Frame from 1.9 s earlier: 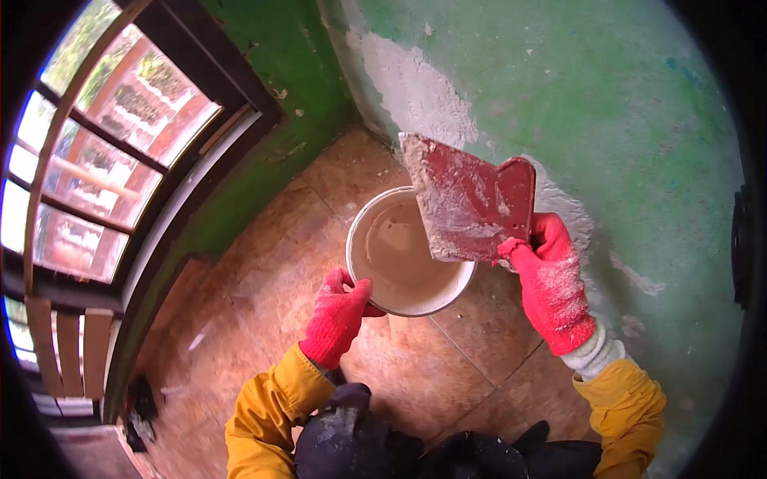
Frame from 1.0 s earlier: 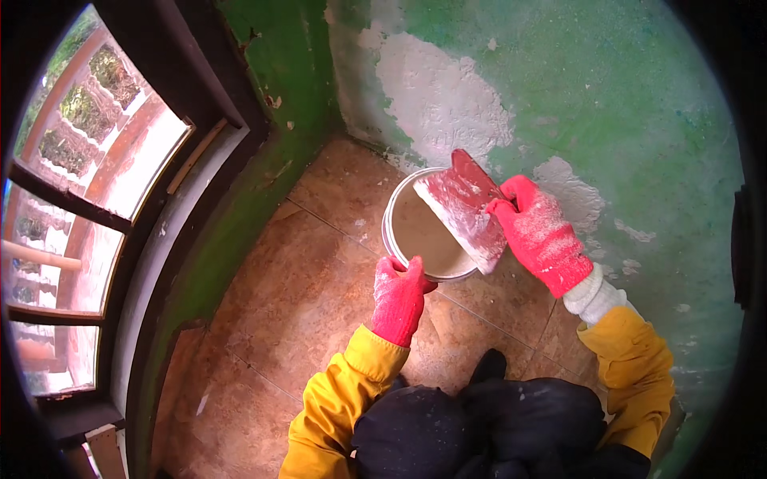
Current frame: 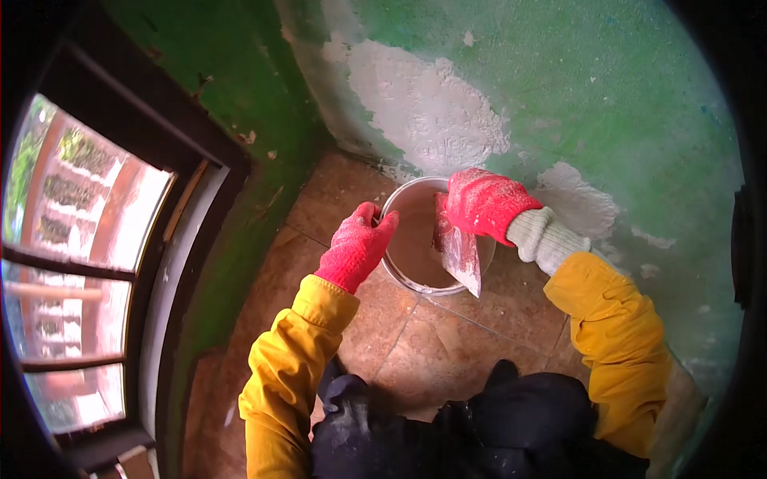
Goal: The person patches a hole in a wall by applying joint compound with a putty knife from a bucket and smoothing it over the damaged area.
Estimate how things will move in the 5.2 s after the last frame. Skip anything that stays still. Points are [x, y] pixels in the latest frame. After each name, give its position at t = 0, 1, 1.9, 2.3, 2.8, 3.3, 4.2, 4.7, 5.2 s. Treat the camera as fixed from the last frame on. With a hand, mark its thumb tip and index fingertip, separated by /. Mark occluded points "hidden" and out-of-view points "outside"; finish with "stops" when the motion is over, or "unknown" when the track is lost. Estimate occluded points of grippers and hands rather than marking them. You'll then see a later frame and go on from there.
white plastic bucket: [434, 236] [409, 261] [415, 263] [423, 270] [417, 279] [418, 283] [411, 282] [409, 275] [413, 269]
wide red putty knife: [458, 243] [414, 275] [423, 272] [423, 275] [421, 271] [419, 269] [415, 267] [423, 288] [447, 270]
left hand: [395, 218]/[381, 225] [373, 276]/[365, 264] [384, 283]/[367, 280] [390, 259]/[372, 261] [374, 277]/[359, 284] [376, 289]/[360, 297] [364, 290]/[353, 298] [365, 279]/[356, 286] [368, 263]/[359, 271]
right hand: [446, 206]/[464, 203] [440, 266]/[439, 290] [451, 283]/[452, 295] [451, 296]/[459, 298] [421, 295]/[436, 298] [430, 293]/[444, 298] [431, 282]/[431, 294] [449, 301]/[453, 301] [466, 306]/[479, 282]

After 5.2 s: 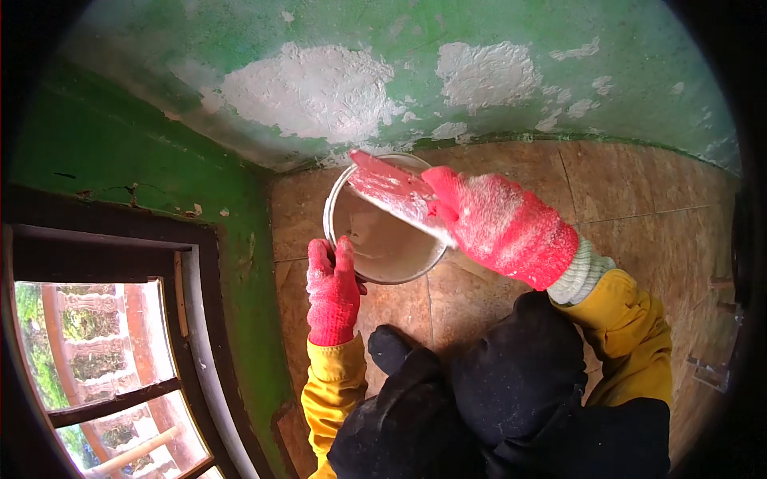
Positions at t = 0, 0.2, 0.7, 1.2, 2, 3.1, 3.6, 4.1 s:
white plastic bucket: [387, 222] [387, 218] [385, 215] [382, 216] [388, 219] [402, 228] stops
wide red putty knife: [399, 196] [385, 195] [378, 191] [426, 144] [432, 160] [401, 227] [395, 233] [395, 229]
left hand: [345, 241]/[344, 254] [344, 237]/[343, 251] [346, 231]/[343, 248] [340, 238]/[339, 252] [360, 256]/[362, 269] [379, 273]/[378, 283] [382, 284]/[377, 287] [382, 283]/[378, 276]
right hand: [439, 215]/[437, 187] [433, 220]/[423, 192] [415, 205]/[412, 187] [480, 179]/[477, 161] [480, 190]/[484, 193] [420, 235]/[441, 243] [414, 240]/[409, 244] [415, 255]/[420, 251]

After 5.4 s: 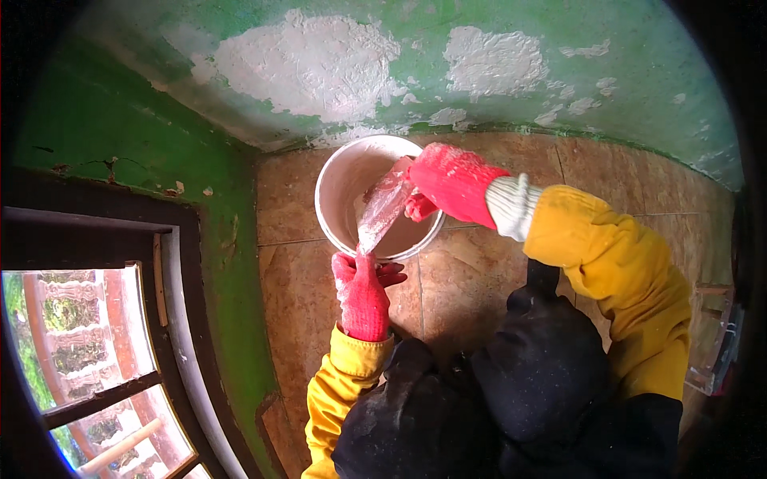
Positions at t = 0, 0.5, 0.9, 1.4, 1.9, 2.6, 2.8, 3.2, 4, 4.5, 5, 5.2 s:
white plastic bucket: [380, 199] [378, 202] [377, 188] [391, 182] [402, 182] [410, 188] [414, 179] [405, 172] [401, 173] [400, 173] [402, 168] [395, 167]
wide red putty knife: [386, 204] [390, 203] [402, 171] [403, 168] [410, 179] [409, 187] [401, 178] [396, 166] [394, 142] [381, 138] [401, 100] [422, 127]
left hand: [365, 250]/[369, 252] [331, 175]/[318, 185] [331, 195]/[332, 191] [351, 202]/[340, 189] [369, 208]/[346, 192] [376, 213]/[349, 196] [377, 201]/[355, 185] [363, 192]/[347, 181] [362, 195]/[348, 183] [360, 194]/[346, 181] [356, 187]/[347, 177] [356, 187]/[347, 179]
right hand: [410, 184]/[416, 199] [405, 183]/[414, 175] [417, 169]/[419, 145] [420, 172]/[422, 148] [408, 171]/[403, 153] [411, 178]/[407, 171] [402, 165]/[402, 164] [396, 155]/[400, 147] [446, 141]/[433, 121] [438, 142]/[423, 119] [467, 112]/[455, 98] [474, 146]/[469, 137]

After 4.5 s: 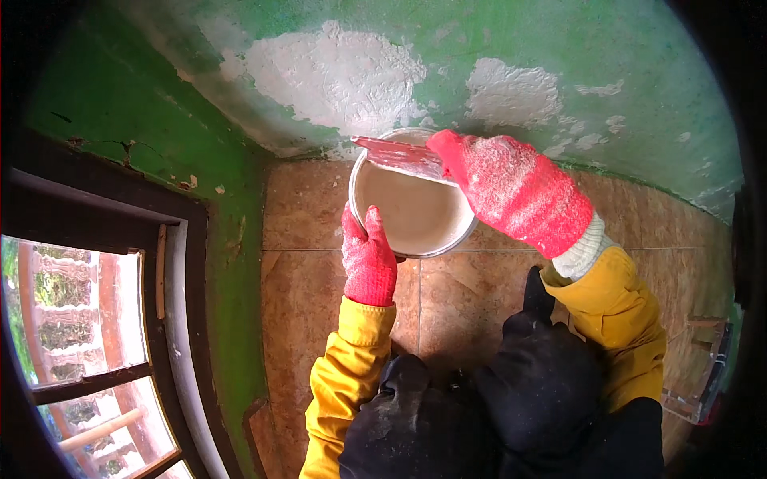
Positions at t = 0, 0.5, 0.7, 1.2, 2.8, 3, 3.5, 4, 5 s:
wide red putty knife: [405, 159] [425, 124] [441, 152] [434, 182] [421, 188] [433, 188] [425, 162] [415, 174] [398, 191]
left hand: [373, 210]/[360, 196] [370, 203]/[361, 192] [370, 203]/[360, 194] [371, 210]/[359, 197] [371, 209]/[353, 198] [373, 210]/[355, 198] [376, 214]/[359, 200] [380, 220]/[359, 208] [391, 223]/[367, 207]
right hand: [459, 169]/[446, 146] [486, 143]/[475, 128] [488, 174]/[483, 165] [479, 219]/[484, 189] [455, 215]/[466, 207] [459, 186]/[464, 176] [467, 178]/[467, 177] [440, 197]/[449, 194] [421, 228]/[422, 223]

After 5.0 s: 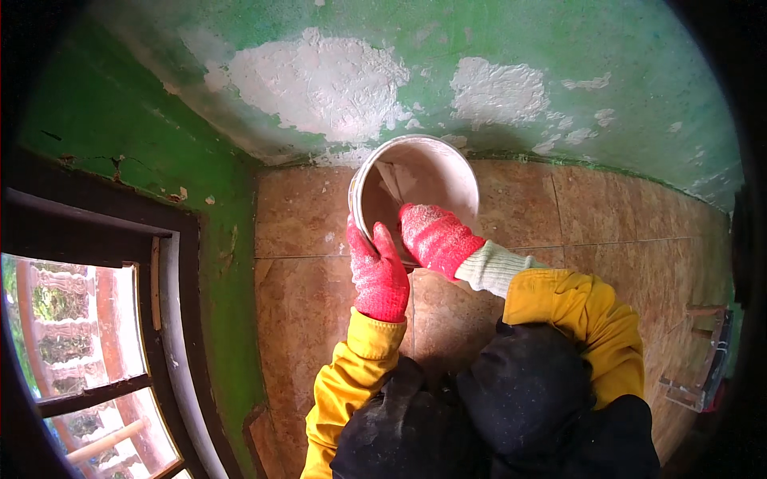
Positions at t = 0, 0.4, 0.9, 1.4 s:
left hand: [380, 227]/[356, 212] [380, 225]/[355, 211] [381, 220]/[360, 207] [367, 215]/[356, 204]
right hand: [411, 232]/[412, 226] [408, 233]/[408, 229] [424, 217]/[430, 215] [430, 224]/[435, 221]

